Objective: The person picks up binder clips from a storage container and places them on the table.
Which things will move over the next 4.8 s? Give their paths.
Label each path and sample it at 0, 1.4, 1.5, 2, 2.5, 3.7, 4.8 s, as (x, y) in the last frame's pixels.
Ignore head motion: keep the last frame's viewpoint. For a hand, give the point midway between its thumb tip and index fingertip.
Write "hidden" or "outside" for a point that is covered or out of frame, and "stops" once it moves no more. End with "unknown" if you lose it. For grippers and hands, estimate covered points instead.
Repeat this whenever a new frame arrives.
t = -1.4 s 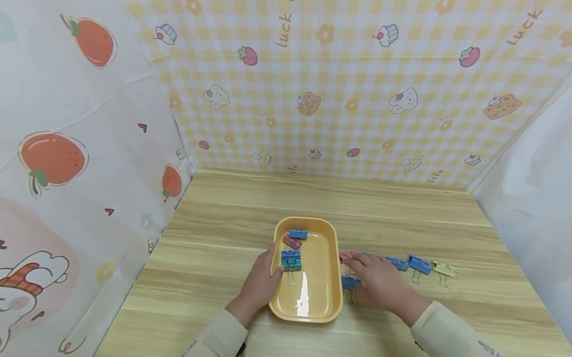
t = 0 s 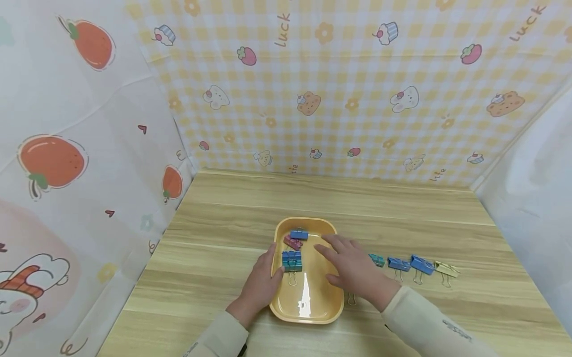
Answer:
teal binder clip: (292, 266) (292, 266) (292, 266) (292, 266) (286, 264) (286, 277) (287, 277)
right hand: (317, 263) (294, 282) (294, 282) (290, 281) stops

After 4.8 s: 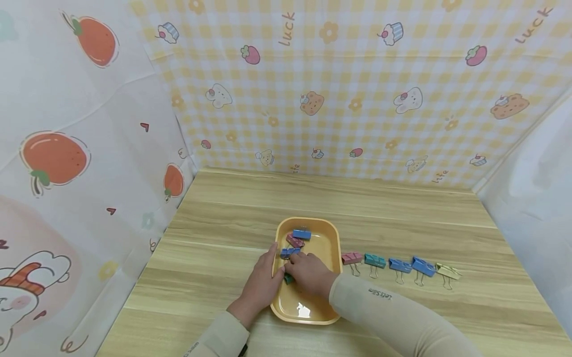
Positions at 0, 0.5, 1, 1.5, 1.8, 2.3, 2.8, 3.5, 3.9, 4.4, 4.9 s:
teal binder clip: (289, 278) (291, 277) (293, 276) (297, 274) (299, 271) (305, 266) (314, 262) (328, 258) (335, 257) (345, 259) (353, 263)
right hand: (287, 278) (289, 275) (291, 278) (296, 276) (297, 273) (303, 267) (311, 265) (325, 262) (333, 259) (341, 261) (349, 266)

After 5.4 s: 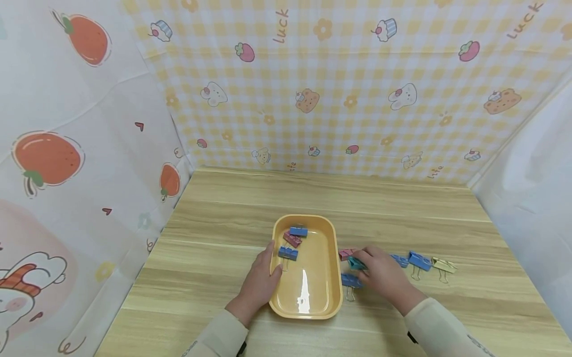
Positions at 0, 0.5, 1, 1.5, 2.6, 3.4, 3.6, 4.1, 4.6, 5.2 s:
teal binder clip: (357, 264) (361, 268) (366, 272) (369, 277) (371, 284) stops
right hand: (352, 266) (358, 272) (363, 276) (367, 280) (371, 287) (370, 286) (370, 286) (368, 286) (361, 282) (354, 271)

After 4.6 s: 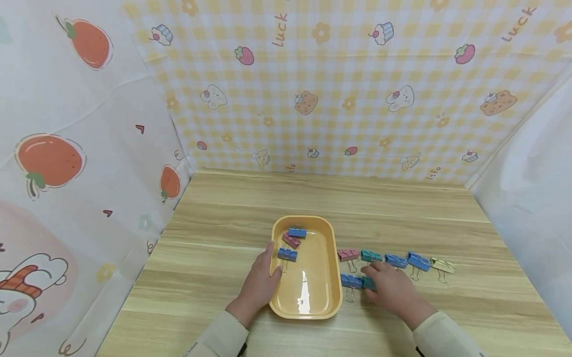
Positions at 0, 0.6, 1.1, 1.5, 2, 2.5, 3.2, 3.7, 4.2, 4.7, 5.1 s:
right hand: (360, 282) (353, 271) (348, 264) (339, 258) (327, 258) (311, 259) (292, 261) (286, 262) (284, 262) (283, 261) (278, 262)

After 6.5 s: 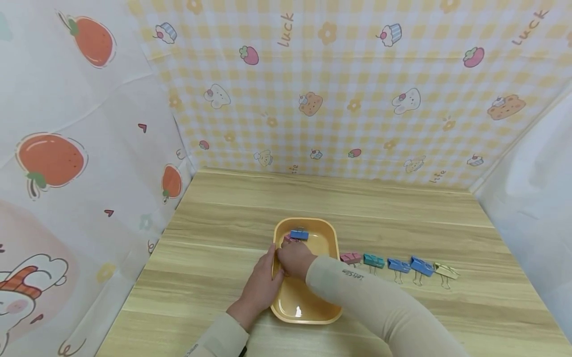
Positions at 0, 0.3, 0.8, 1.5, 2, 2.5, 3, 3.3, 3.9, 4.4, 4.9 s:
blue binder clip: hidden hidden hidden hidden hidden (286, 256) (292, 250) (297, 246) (312, 242) (327, 239) (345, 238)
right hand: (280, 263) (280, 263) (280, 263) (281, 261) (279, 260) (286, 257) (288, 251) (292, 247) (307, 244) (323, 241) (342, 239)

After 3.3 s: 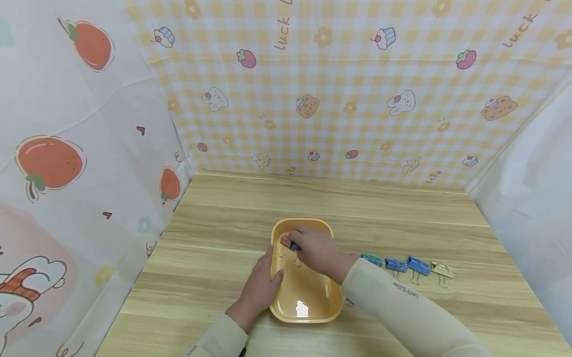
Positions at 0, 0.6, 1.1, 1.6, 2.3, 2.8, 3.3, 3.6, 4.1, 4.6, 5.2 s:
blue binder clip: (295, 246) (310, 242) (325, 238) (342, 238) (360, 243) (373, 251) (385, 259) (390, 265) (395, 273) (397, 281) (397, 286)
right hand: (290, 248) (305, 244) (321, 240) (340, 239) (356, 244) (367, 252) (380, 261) (386, 267) (390, 275) (393, 284) (392, 289)

